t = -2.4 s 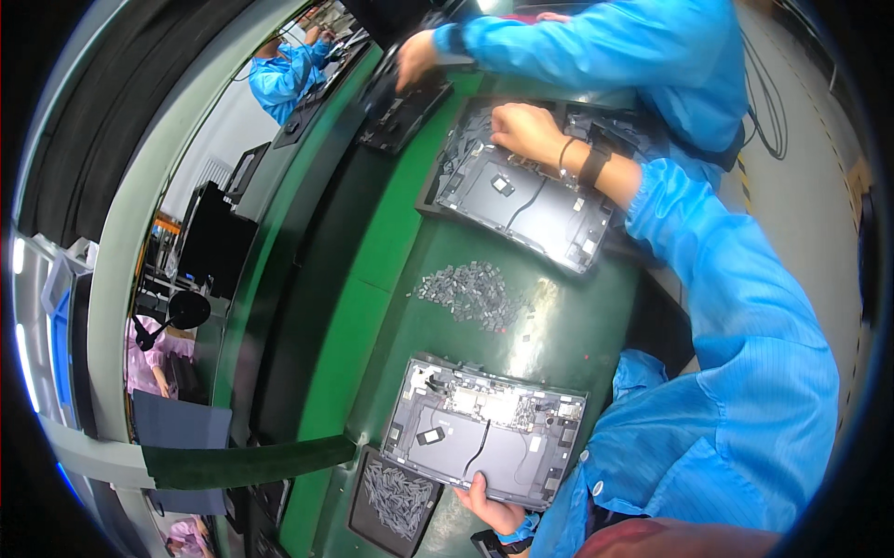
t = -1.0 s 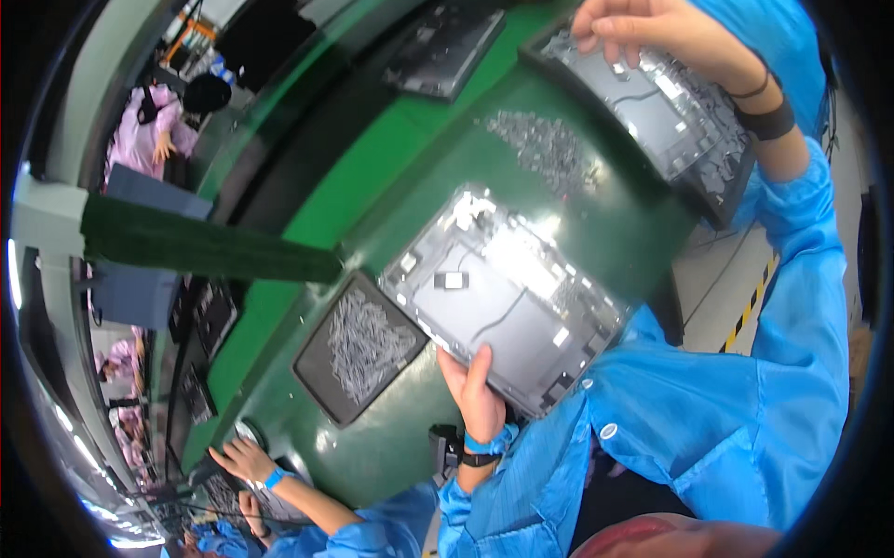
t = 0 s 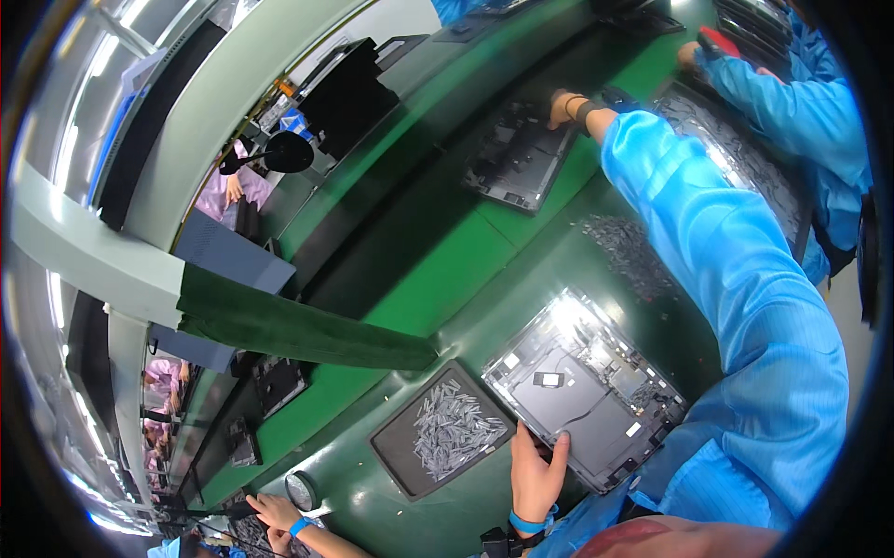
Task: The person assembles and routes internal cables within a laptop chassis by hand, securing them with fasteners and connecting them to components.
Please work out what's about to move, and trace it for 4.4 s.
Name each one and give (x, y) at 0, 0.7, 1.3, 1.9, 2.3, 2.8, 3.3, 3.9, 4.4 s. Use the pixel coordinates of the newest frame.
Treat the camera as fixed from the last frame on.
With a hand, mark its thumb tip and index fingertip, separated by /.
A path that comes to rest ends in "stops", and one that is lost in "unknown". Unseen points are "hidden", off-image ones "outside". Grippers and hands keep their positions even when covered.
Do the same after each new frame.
open grey laptop chassis: (520, 156) (507, 177) (527, 305) (586, 387) (579, 384) (568, 393) (567, 407) (582, 389) (578, 390)
left hand: (561, 432)/(525, 412) (562, 412)/(558, 381) (524, 356)/(526, 340) (573, 443)/(525, 420) (564, 444)/(528, 426) (545, 460)/(517, 444) (530, 469)/(501, 452) (561, 454)/(506, 435) (469, 451)/(463, 439)
right hand: (547, 129)/(557, 111) (551, 134)/(551, 141) (617, 326)/(596, 328) (660, 370)/(642, 326) (646, 395)/(633, 331) (631, 428)/(628, 344) (632, 426)/(624, 355) (628, 316)/(604, 301) (629, 294)/(628, 288)

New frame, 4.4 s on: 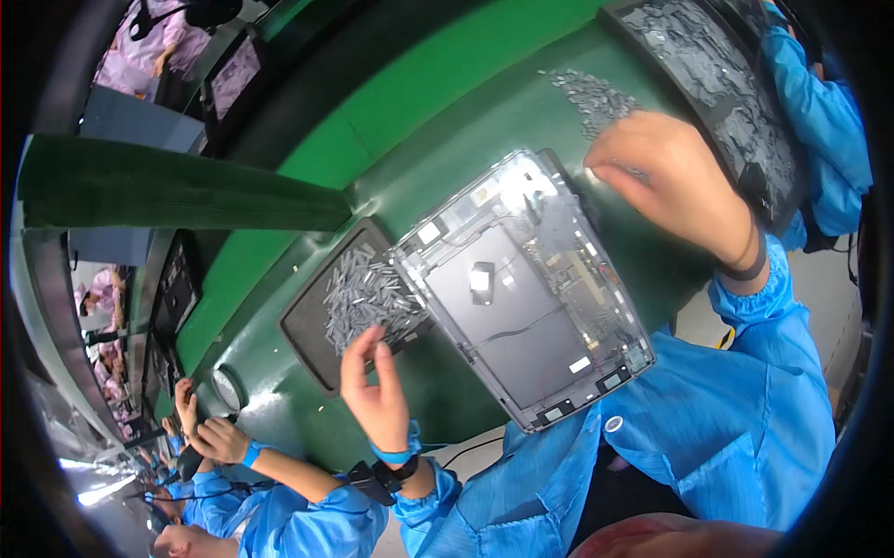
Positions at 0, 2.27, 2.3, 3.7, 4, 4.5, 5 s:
left hand: (380, 350)/(373, 333) (371, 285)/(365, 281) (370, 285)/(365, 281) (459, 270)/(437, 233) (477, 254)/(450, 203) (434, 231)/(431, 200) (489, 171)/(486, 161)
right hand: (605, 173)/(604, 164) (523, 147)/(511, 134) (526, 149)/(513, 136) (550, 145)/(523, 138) (537, 192)/(529, 182) (525, 191)/(532, 182) (534, 159)/(534, 148)

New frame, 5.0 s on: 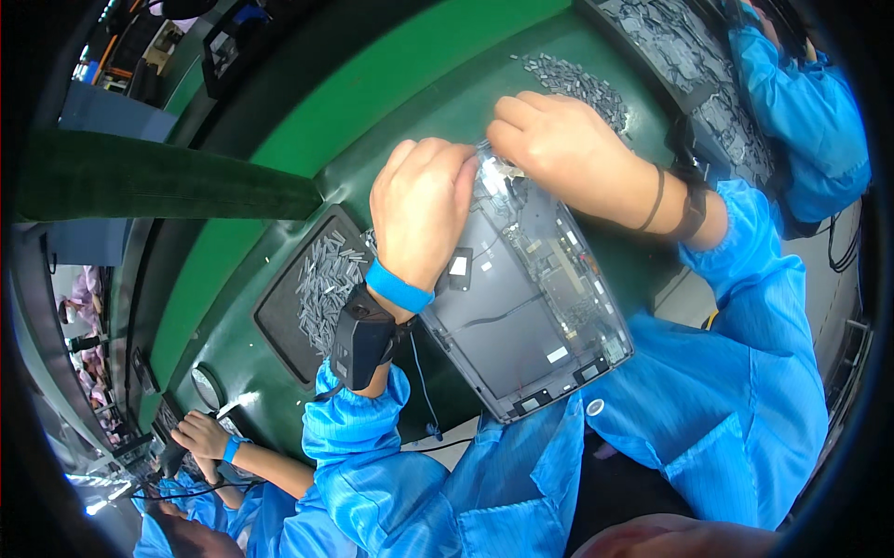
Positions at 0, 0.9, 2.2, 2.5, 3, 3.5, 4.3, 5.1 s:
flat grey cover plate: (535, 215) (535, 215) (512, 171) (513, 168) (521, 169) (505, 172) (496, 163) (499, 158)
left hand: (468, 167)/(465, 156) (471, 171)/(466, 169) (484, 161)/(480, 169) (485, 157)/(486, 161) (502, 174)/(497, 160) (493, 169)/(491, 171) (446, 169)/(445, 153) (469, 166)/(479, 148)
right hand: (514, 156)/(515, 145) (509, 155)/(514, 147) (555, 171)/(547, 146) (541, 176)/(539, 183) (536, 147)/(529, 158) (530, 214)/(537, 194) (535, 204)/(522, 188) (537, 202)/(520, 178)

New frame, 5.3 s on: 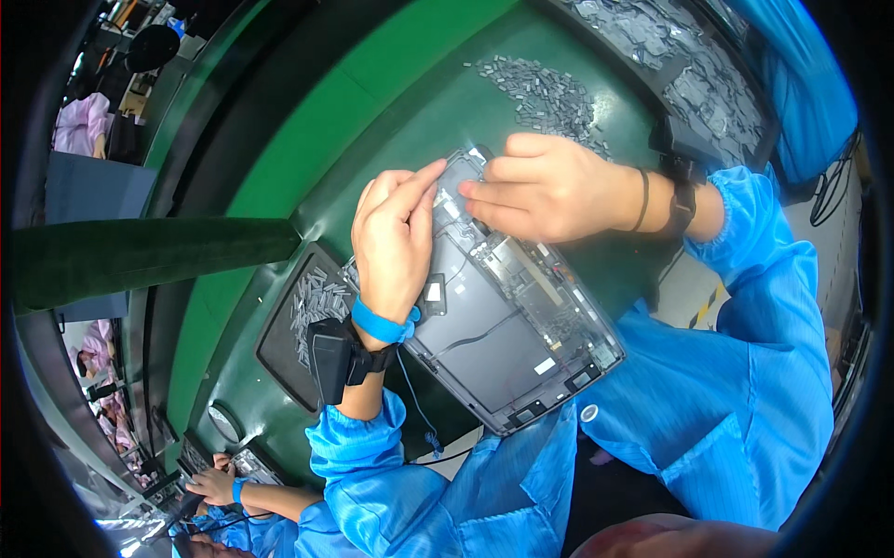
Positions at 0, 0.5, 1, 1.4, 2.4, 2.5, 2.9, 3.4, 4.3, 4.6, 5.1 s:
open grey laptop chassis: (489, 296) (489, 296) (489, 296) (484, 292) (489, 297) (489, 299) (487, 309) (306, 155) (235, 156) stops
open grey laptop chassis: hidden hidden hidden outside outside outside outside outside outside outside (405, 73)
left hand: (433, 190)/(441, 170) (444, 224)/(431, 222) (377, 309)/(340, 266) (437, 363)/(398, 332) (437, 366)/(402, 335) (440, 366)/(403, 335) (444, 371)/(407, 334) (323, 173)/(325, 145) (360, 309)/(363, 285) (374, 280)/(376, 252) (394, 140)/(405, 121)
right hand: (507, 214)/(486, 201) (517, 225)/(483, 190) (549, 207)/(505, 173) (512, 209)/(492, 174) (501, 218)/(476, 177) (499, 218)/(473, 177) (522, 202)/(487, 154) (457, 92)/(421, 79) outside outside (525, 106)/(509, 79)

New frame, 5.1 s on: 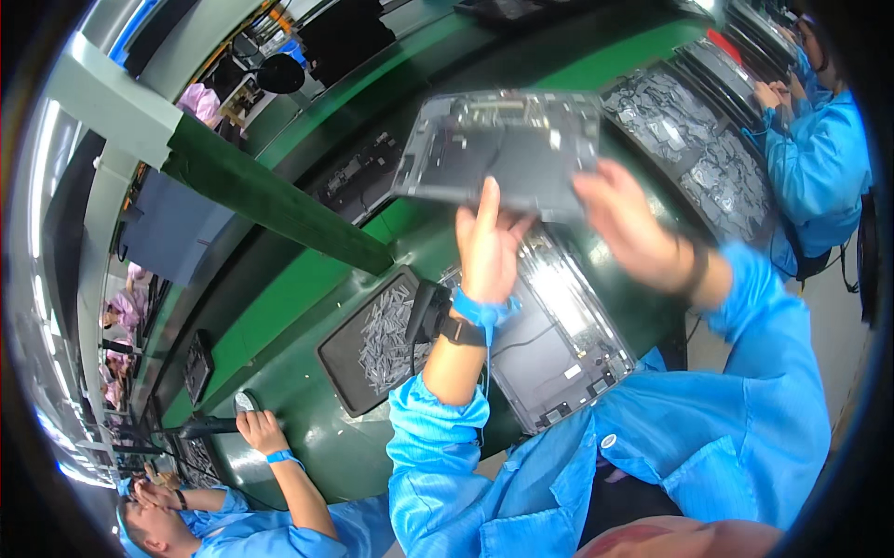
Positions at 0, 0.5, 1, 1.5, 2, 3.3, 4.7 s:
open grey laptop chassis: (503, 151) (530, 325) (532, 320) (538, 315) stops
flat grey cover plate: hidden hidden (521, 240) (549, 300) (542, 316) (533, 291) (533, 291)
left hand: (492, 192)/(497, 184) (504, 360)/(485, 329) (477, 362)/(444, 324) (493, 281)/(489, 269) (496, 279)/(494, 269) (496, 230)/(495, 207) (499, 236)/(497, 231)
right hand: (576, 179)/(568, 163) (566, 252)/(555, 235) (561, 264)/(549, 246) (580, 323)/(573, 309) (586, 323)/(571, 310) (533, 222)/(535, 212) (525, 220)/(526, 214)

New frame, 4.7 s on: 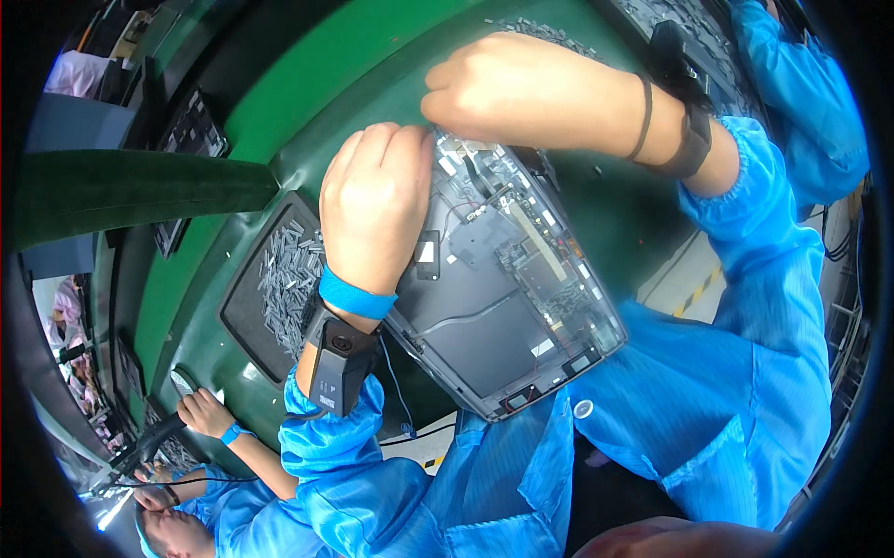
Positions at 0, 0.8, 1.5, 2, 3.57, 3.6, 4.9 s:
flat grey cover plate: (479, 240) (490, 233) (459, 136) (461, 128) (468, 138) stops
left hand: (422, 144)/(417, 138) (473, 267)/(462, 222) (398, 158)/(408, 112) (426, 141)/(426, 120) (412, 343)/(365, 307) (414, 345)/(369, 310) (437, 351)/(409, 312)
right hand: (463, 117)/(467, 108) (525, 138)/(517, 122) (521, 177)/(503, 156) (515, 180)/(498, 153) (517, 161)/(504, 123) (515, 161)/(501, 125) (524, 231)/(517, 151)

